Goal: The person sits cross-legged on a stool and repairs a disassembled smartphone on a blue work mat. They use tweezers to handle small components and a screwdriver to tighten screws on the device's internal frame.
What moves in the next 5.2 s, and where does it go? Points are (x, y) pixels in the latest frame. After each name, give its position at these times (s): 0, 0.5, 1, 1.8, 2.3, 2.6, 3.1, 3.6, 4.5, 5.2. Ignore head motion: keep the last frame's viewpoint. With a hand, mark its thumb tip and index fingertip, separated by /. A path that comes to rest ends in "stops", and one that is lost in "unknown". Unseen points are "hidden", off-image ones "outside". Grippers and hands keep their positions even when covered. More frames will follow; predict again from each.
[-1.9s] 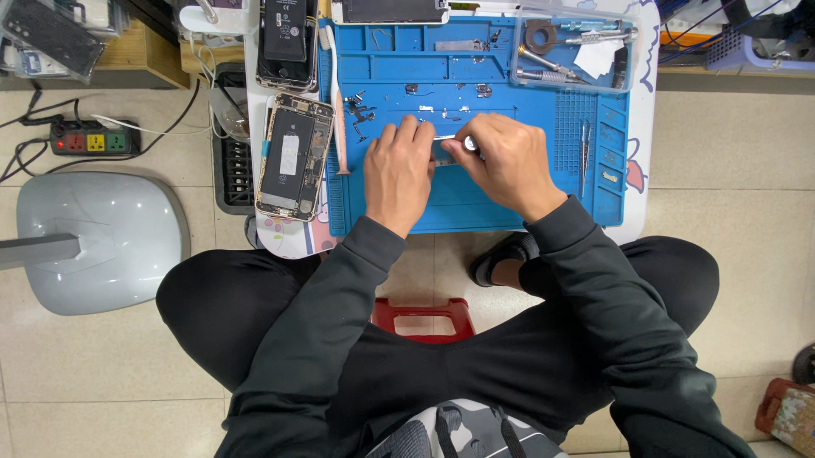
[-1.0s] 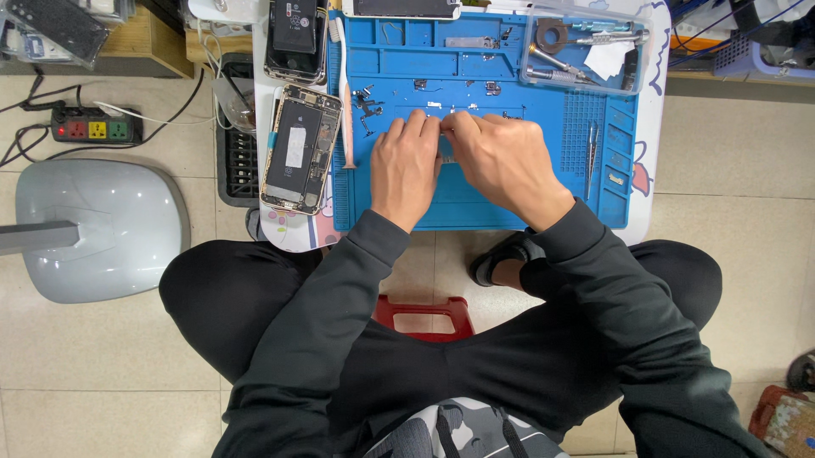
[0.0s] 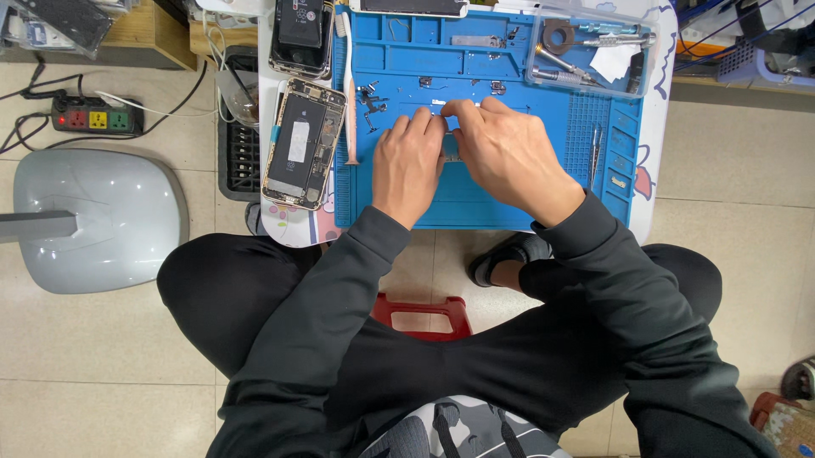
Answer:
left hand: (436, 153)/(437, 136) (428, 145)/(435, 127) (435, 156)/(419, 128) stops
right hand: (464, 127)/(454, 112) (457, 117)/(452, 105) (438, 107)/(451, 110) (462, 115)/(453, 101) (479, 128)/(465, 117) (478, 121)/(461, 115) (455, 124)/(465, 116) (468, 118)/(457, 119) (461, 131)/(460, 120) (466, 116)/(456, 110)

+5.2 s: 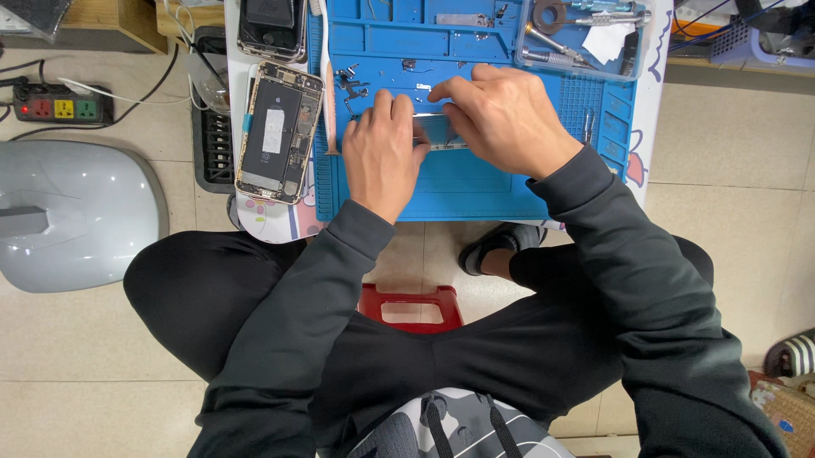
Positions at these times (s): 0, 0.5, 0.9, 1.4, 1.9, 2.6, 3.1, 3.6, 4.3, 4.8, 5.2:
silver phone housing: (433, 131) (433, 131) (432, 130) (432, 131) (435, 132) (446, 136) (446, 137) (447, 136) (449, 135) (480, 134) (501, 142)
silver precision screwdriver: hidden hidden hidden hidden hidden hidden (580, 437) outside (619, 165) (560, 132) (593, 150)
left hand: (418, 142)/(403, 122) (419, 144)/(402, 123) (419, 143)/(402, 122) (420, 145)/(402, 122) (418, 141)/(402, 125) (421, 138)/(409, 131) (427, 147)/(409, 136) (425, 146)/(408, 137) (422, 141)/(417, 138) (444, 135)/(451, 99) (462, 124)/(458, 88)
right hand: (452, 102)/(441, 96) (447, 102)/(439, 95) (454, 100)/(442, 95) (458, 105)/(443, 100) (467, 107)/(456, 92) outside outside outside (578, 150)/(587, 170) (531, 122)/(531, 137) (564, 131)/(549, 156)

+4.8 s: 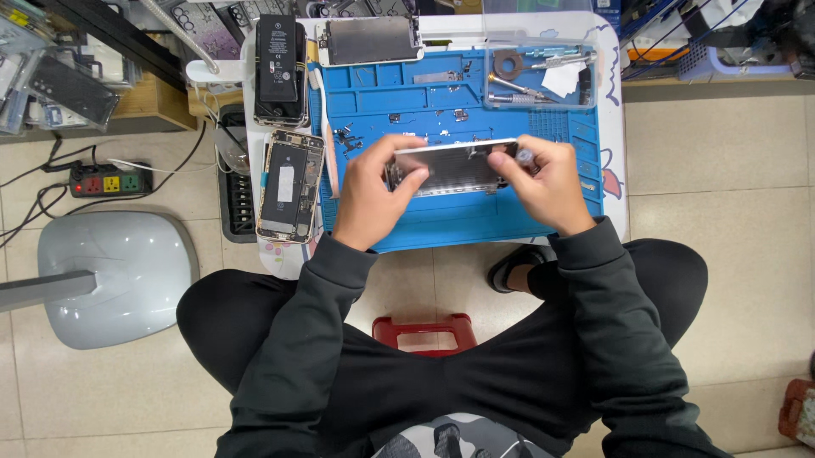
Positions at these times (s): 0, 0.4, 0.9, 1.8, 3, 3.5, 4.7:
silver phone housing: (455, 168) (470, 173) (474, 183) (472, 182) (472, 167) (464, 172) (469, 182)
silver precision screwdriver: (525, 159) (552, 171) (558, 178) (555, 182) (549, 177) (537, 178) (540, 178)
left hand: (424, 172)/(425, 143) (431, 162)/(426, 135) (432, 177)/(432, 158) (429, 177)/(428, 160) (480, 195)/(465, 193) (483, 201)/(481, 200) (452, 205)/(444, 176)
right hand: (498, 153)/(501, 166) (524, 158)/(518, 180) (531, 163)/(523, 178) (528, 164)/(521, 176) (523, 160)/(515, 175) (512, 162)/(506, 181) (516, 168)/(512, 184)

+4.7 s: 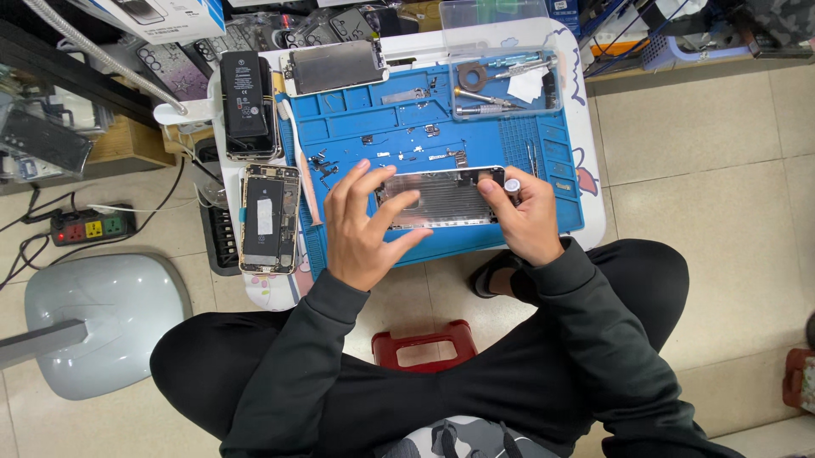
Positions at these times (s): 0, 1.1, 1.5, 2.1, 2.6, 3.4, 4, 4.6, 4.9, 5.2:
silver phone housing: (443, 198) (413, 215) (413, 212) (408, 202) stops
silver precision screwdriver: (512, 187) (530, 74) (512, 91) stops
metal tweezers: (532, 159) (532, 159) (532, 159) (532, 159) (532, 169) (441, 145) (400, 114) stops
left hand: (428, 223)/(416, 197) (405, 241)/(407, 189) (403, 243)/(403, 191) (402, 235)/(394, 182) (398, 235)/(397, 182) (410, 232)/(403, 188) stops
right hand: (487, 180)/(485, 195) (536, 81)/(538, 57) (529, 99)/(524, 84) (534, 160)/(547, 168) (534, 166)/(548, 173) (487, 135)/(486, 132) (447, 104)/(443, 98) stops

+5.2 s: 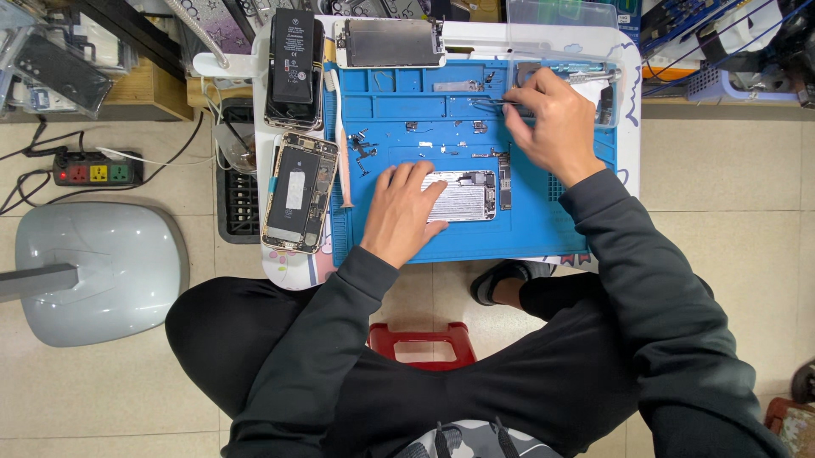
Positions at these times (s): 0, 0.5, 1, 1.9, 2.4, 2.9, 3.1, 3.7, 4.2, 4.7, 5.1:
metal tweezers: (500, 103) (501, 106) (484, 175) (517, 175) (521, 197) (517, 200) (523, 196) (530, 181) (523, 184) (510, 178) (513, 210)
left hand: (443, 223)/(441, 184) (449, 226)/(443, 185) (455, 175)/(459, 166) (473, 179)/(480, 167) (482, 184)/(491, 172) (485, 189)/(493, 176) (482, 184)/(489, 171) (482, 182)/(486, 176) (476, 178)/(480, 174) (476, 179)/(481, 164) (436, 218)/(443, 190)
right hand: (509, 102)/(506, 96) (510, 104)/(504, 102) (493, 173)/(489, 172) (525, 176)/(515, 170) (488, 190)/(490, 184) (494, 191)/(490, 190) (496, 187)/(496, 185) (518, 177)/(504, 168) (512, 182)/(507, 179) (526, 172)/(515, 176) (537, 207)/(529, 213)

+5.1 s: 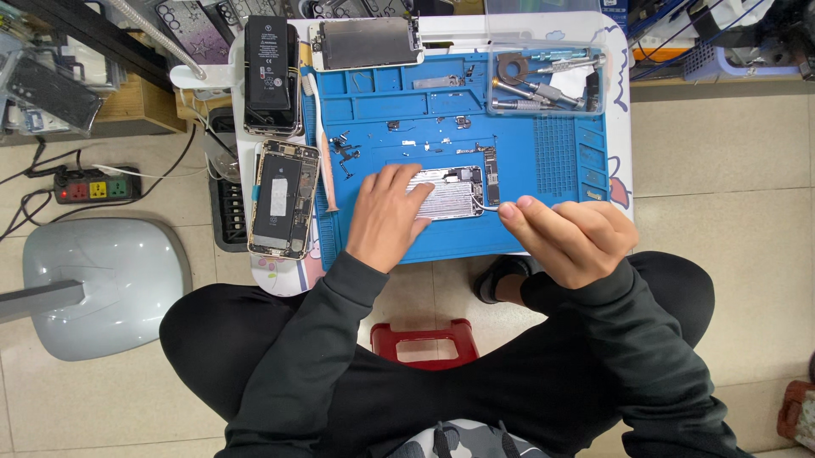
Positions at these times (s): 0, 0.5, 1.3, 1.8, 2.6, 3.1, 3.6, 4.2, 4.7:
metal tweezers: (492, 207) (474, 202) (446, 212) (445, 214) (477, 193) (477, 188) (481, 180) (456, 209) (447, 205)
left hand: (423, 217)/(427, 189) (415, 223)/(424, 187) (414, 223)/(423, 196) (416, 221)/(432, 179) (413, 224)/(433, 176) (410, 211)/(432, 179) (407, 186)/(432, 170) (408, 188)/(427, 176) (411, 188)/(429, 178)
right hand: (516, 203)/(507, 210) (478, 199)/(476, 203) (455, 211)/(456, 218) (454, 211)/(456, 219) (475, 195)/(474, 185) (475, 183)/(470, 176) (469, 178)/(471, 163) (451, 207)/(449, 207) (447, 205)/(447, 205)

